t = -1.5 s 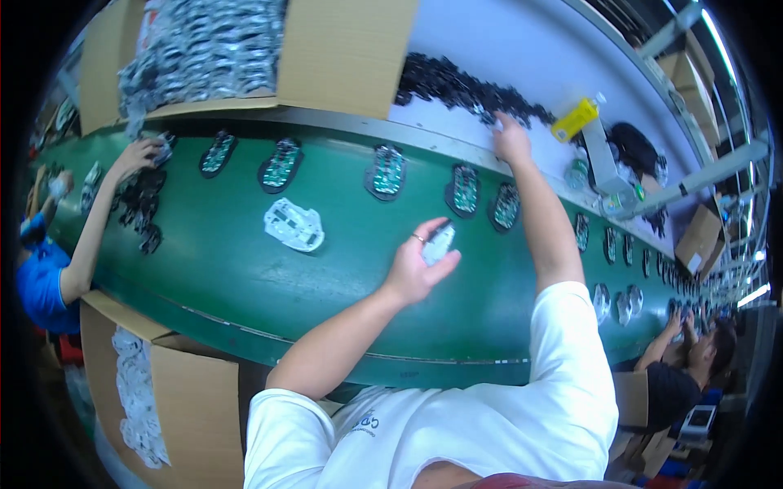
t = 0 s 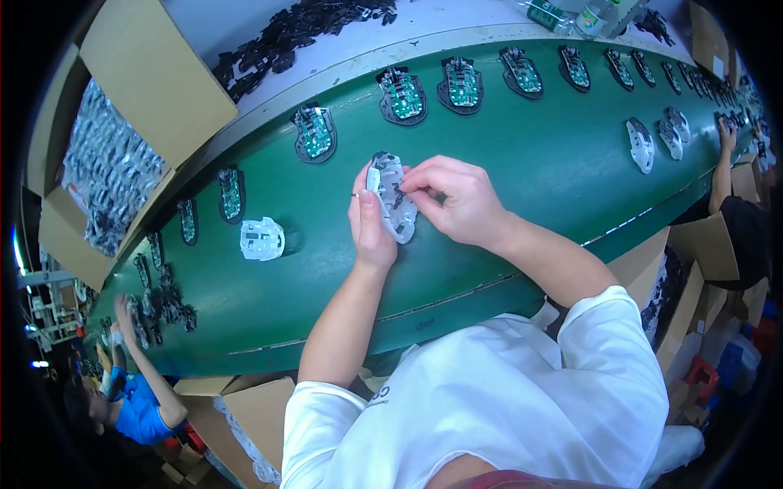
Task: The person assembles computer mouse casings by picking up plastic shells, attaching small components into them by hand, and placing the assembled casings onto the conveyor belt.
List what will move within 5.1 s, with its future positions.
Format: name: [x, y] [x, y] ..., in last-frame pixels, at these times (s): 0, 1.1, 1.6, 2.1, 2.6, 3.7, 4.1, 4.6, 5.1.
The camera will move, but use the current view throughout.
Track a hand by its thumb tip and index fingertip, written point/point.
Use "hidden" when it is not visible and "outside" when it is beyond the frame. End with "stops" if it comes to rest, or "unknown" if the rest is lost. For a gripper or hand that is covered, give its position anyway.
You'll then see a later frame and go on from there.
white plastic mouse shell: [391, 198] [381, 210] [387, 211] [382, 216] [405, 165] [588, 144] stops
white plastic mouse shell: [262, 238] [262, 238] [262, 238] [262, 238] [262, 238] [277, 233] [283, 196] [297, 199] [312, 204]
black mouse button cover: hidden hidden hidden hidden hidden hidden hidden [365, 178] [386, 206]
small black plastic insert: [401, 187] [380, 205] [382, 204] [378, 212] hidden hidden hidden hidden hidden
left hand: [362, 190]/[382, 159] [336, 190]/[390, 167] [344, 192]/[377, 160] [335, 193]/[378, 162] [361, 188]/[383, 163] [295, 249]/[253, 199] [290, 196]/[269, 173] [246, 192]/[279, 173] [293, 204]/[293, 180]
right hand: [414, 192]/[408, 186] [396, 221]/[387, 159] [388, 218]/[376, 193] [381, 205]/[372, 204] [408, 152]/[406, 139] [329, 79]/[320, 65] [269, 87]/[278, 73] [395, 183]/[380, 174] [378, 230]/[381, 193]

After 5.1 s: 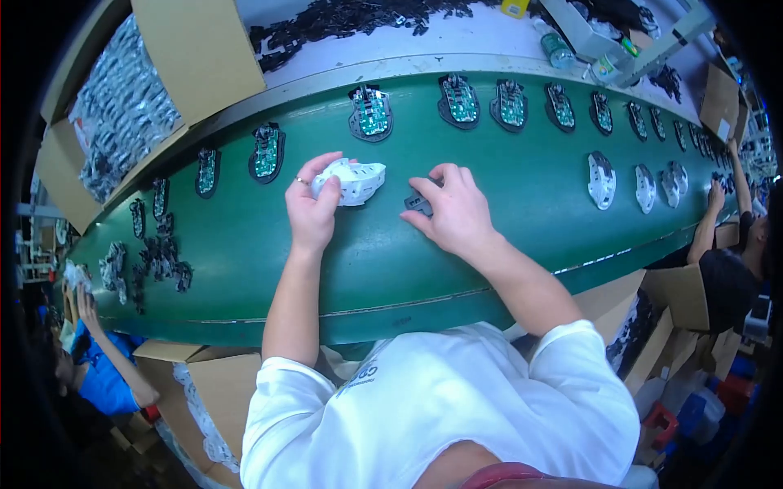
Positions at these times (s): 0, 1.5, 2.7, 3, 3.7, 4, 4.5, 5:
white plastic mouse shell: [350, 182] [373, 198] [368, 213] [357, 222] [343, 200] [331, 190] [353, 195] [335, 191]
black mouse button cover: [422, 199] [394, 197] [392, 218] [366, 225] [342, 189] [327, 183] [354, 187] [331, 178]
small black plastic insert: hidden hidden hidden hidden hidden hidden [433, 20] [418, 71]
left hand: [337, 177]/[340, 154] [333, 177]/[354, 172] [384, 214]/[372, 184] [358, 203]/[353, 207] [365, 216]/[333, 168] [351, 200]/[319, 165] [375, 207]/[343, 173] [353, 196]/[330, 163]
right hand: [410, 220]/[421, 186] [393, 210]/[401, 168] [370, 235]/[374, 195] [374, 232]/[366, 216] [392, 204]/[389, 190] [407, 191]/[402, 175] [437, 26]/[432, 17] [393, 73]/[393, 63]

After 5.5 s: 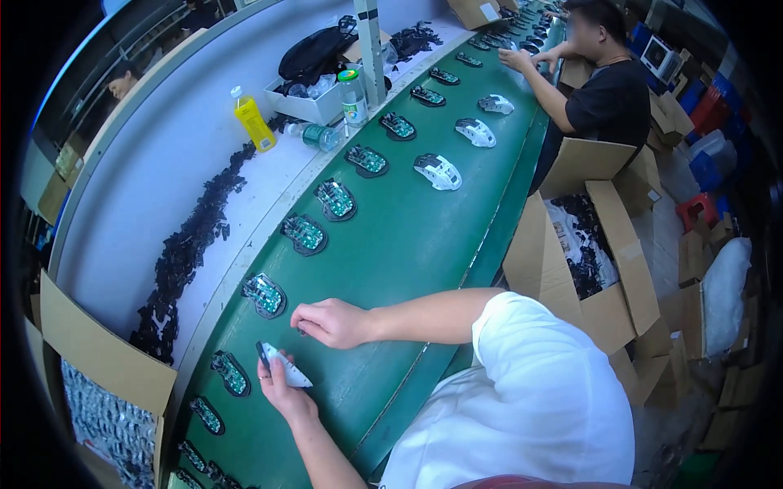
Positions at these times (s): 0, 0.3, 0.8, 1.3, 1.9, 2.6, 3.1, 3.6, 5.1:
white plastic mouse shell: [284, 367] [299, 366] [295, 362] [307, 350] [314, 356] [306, 367] [308, 363] [308, 365] [305, 370]
black mouse button cover: [263, 356] [280, 360] [272, 355] hidden hidden hidden hidden hidden hidden
small black plastic insert: [301, 330] [297, 339] [292, 350] [306, 341] hidden hidden hidden hidden hidden
left hand: [276, 358]/[268, 349] [299, 366]/[276, 349] [284, 369]/[270, 352] [282, 359]/[292, 336] [299, 365]/[298, 335] [291, 374]/[279, 349] [308, 369]/[286, 348] [307, 373]/[289, 349] [296, 377]/[289, 353]
right hand: [300, 326]/[294, 321] [300, 333]/[297, 328] [301, 348]/[296, 343] [310, 338]/[310, 332] [307, 349]/[308, 344] [302, 361]/[300, 356] [303, 357]/[303, 351] [303, 360]/[303, 354] [301, 364]/[301, 359]

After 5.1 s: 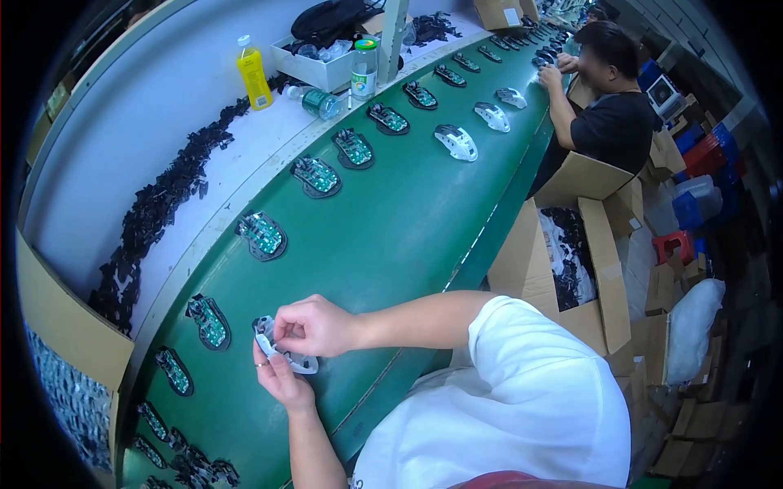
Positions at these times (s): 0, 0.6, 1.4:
right hand: [281, 340]/[282, 334] [286, 344]/[287, 338] [294, 357]/[285, 352]

